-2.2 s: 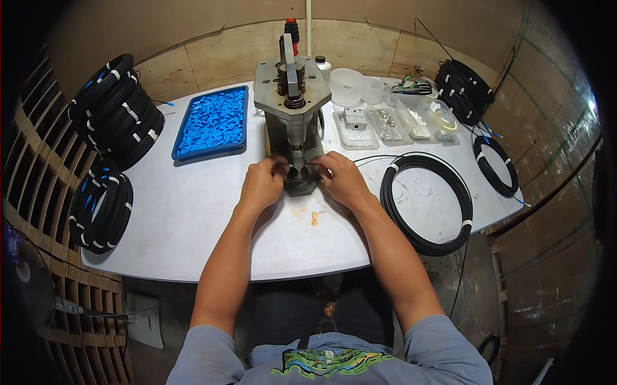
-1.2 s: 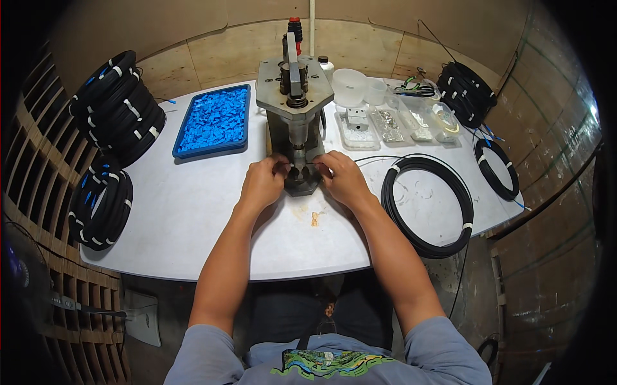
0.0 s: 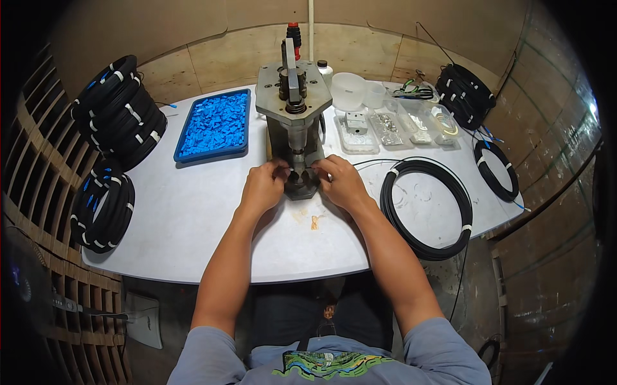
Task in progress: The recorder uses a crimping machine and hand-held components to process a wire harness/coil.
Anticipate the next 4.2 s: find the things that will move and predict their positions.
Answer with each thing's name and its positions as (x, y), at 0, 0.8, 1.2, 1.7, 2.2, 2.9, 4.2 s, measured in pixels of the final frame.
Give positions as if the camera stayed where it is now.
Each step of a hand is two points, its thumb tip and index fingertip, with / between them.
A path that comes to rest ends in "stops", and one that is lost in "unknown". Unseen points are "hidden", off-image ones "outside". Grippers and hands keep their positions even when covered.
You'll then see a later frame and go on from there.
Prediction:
thin black cable with metal connector: (308, 168) (309, 167) (309, 167) (308, 175) (310, 183) stops
left hand: (283, 172)/(286, 168) (281, 172)/(287, 169) (282, 170)/(285, 167) (286, 177)/(286, 175) (290, 184)/(288, 182) (291, 185)/(288, 182) (299, 187)/(292, 183)

